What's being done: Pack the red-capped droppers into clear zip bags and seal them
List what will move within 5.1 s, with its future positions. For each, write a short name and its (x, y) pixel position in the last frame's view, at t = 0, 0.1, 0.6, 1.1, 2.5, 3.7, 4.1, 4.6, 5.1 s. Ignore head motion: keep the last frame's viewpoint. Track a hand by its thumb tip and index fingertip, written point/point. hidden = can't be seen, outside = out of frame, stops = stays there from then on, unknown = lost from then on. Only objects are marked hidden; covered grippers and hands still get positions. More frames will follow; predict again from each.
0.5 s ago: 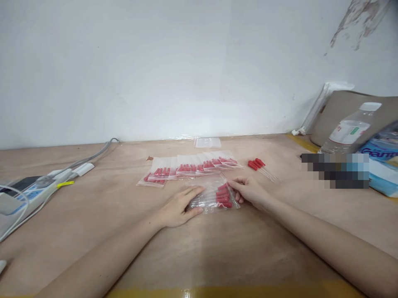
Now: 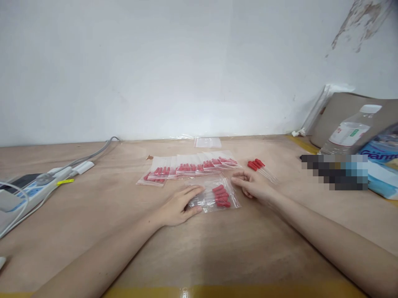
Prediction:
clear zip bag of red-capped droppers: (213, 196) (214, 197) (234, 173) (196, 166) stops
red-capped dropper: hidden hidden hidden hidden (247, 174) (229, 185) (228, 186) (231, 188) (219, 200)
right hand: (230, 180)/(231, 179) (228, 183)/(231, 182) (249, 151)/(253, 155) (202, 168)/(201, 162) (250, 167)/(256, 166) (233, 187)/(235, 187) (232, 188)/(232, 188) (235, 189)/(235, 189) (237, 191)/(234, 196)

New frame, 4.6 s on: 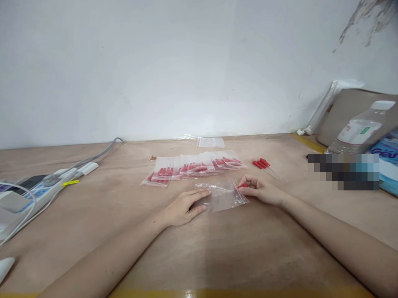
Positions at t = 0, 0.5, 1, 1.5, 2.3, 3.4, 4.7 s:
red-capped dropper: (236, 189) (224, 201) (223, 198) (223, 198) (224, 202) stops
red-capped dropper: hidden (264, 168) (264, 168) (258, 172) (245, 181) (221, 199) (221, 199)
red-capped dropper: (259, 168) (259, 168) (259, 168) (259, 168) (259, 168) (262, 168) (252, 175)
right hand: (240, 190)/(241, 189) (242, 191)/(239, 197) (262, 169)/(267, 166) unknown

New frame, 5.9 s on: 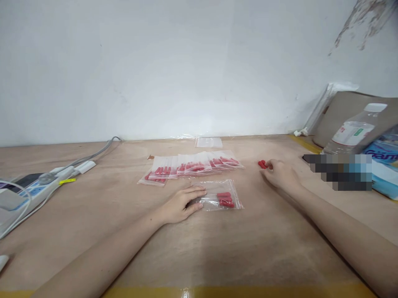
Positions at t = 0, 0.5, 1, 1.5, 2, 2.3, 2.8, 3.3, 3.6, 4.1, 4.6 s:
red-capped dropper: (266, 169) (254, 170) (247, 177) (230, 183) (214, 186) (215, 189) (215, 189) (214, 187) stops
red-capped dropper: (269, 167) (269, 167) (269, 167) (269, 167) (269, 167) (269, 168) (269, 168) (259, 165) (247, 174) (239, 178) (245, 176)
right hand: (261, 169)/(263, 167) (251, 168)/(257, 153) (243, 175)/(255, 167) (235, 181)/(237, 180) (230, 187)/(222, 181) (256, 169)/(258, 164) (262, 167)/(268, 166) (256, 164)/(266, 153) (244, 172)/(253, 166) (242, 174)/(245, 172) (247, 172)/(254, 170)

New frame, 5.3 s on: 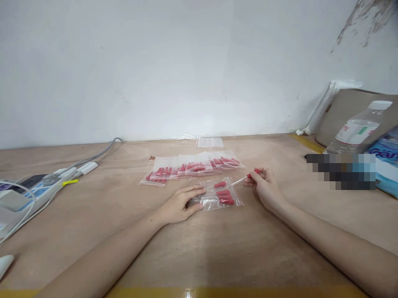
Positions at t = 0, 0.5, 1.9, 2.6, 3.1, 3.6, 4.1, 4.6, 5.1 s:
left hand: (202, 206)/(208, 191) (203, 205)/(208, 191) (201, 207)/(210, 194) (208, 208)/(211, 191) (208, 207)/(216, 196) (204, 202)/(208, 198) (203, 198)/(202, 197) (209, 202)/(210, 200) (210, 201)/(207, 201)
right hand: (251, 169)/(259, 169) (250, 170)/(259, 170) (230, 193)/(230, 183) (233, 215)/(223, 199) (228, 205)/(220, 200) (231, 198)/(227, 197) (233, 194)/(233, 196) (216, 198)/(217, 199) (220, 197)/(222, 199)

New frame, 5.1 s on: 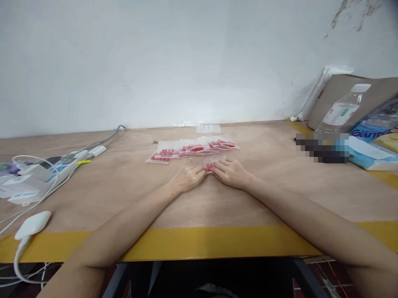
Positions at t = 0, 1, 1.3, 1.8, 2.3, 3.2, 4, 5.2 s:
clear zip bag of red-capped droppers: (195, 147) (195, 147) (195, 146) (203, 157) (209, 163) (210, 161) (209, 159) (223, 151)
clear zip bag: (212, 166) (240, 159) (251, 148) (246, 146) stops
left hand: (206, 173)/(204, 175) (195, 162)/(197, 149) (193, 154)/(195, 146) (197, 168)/(204, 164) (203, 177)/(200, 179) (202, 169)/(199, 172) (203, 170)/(197, 173) (199, 168)/(201, 159)
right hand: (215, 170)/(217, 173) (248, 163)/(246, 167) (256, 154)/(251, 157) (220, 168)/(216, 165) (224, 174)/(225, 176) (222, 168)/(225, 171) (206, 169)/(207, 171) (235, 152)/(228, 151)

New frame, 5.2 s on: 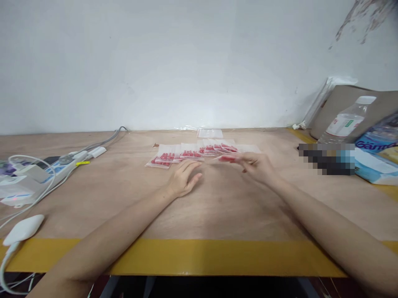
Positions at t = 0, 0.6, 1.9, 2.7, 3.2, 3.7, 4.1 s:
clear zip bag of red-capped droppers: (225, 158) (250, 151) stops
clear zip bag of red-capped droppers: (210, 147) (211, 148) (212, 158) stops
overlapping bunch of filled zip bags: (190, 152) (189, 154) (167, 154) stops
left hand: (201, 175)/(203, 165) (224, 153)/(226, 146) (204, 168)/(206, 168) (204, 166)/(202, 168) (205, 166)/(201, 169) (204, 166)/(201, 169) (205, 167)/(205, 167)
right hand: (238, 160)/(230, 159) (261, 157)/(253, 153) (224, 167)/(222, 167) (222, 165)/(221, 166) (207, 166)/(208, 169) (224, 165)/(227, 168) (222, 166)/(218, 163)

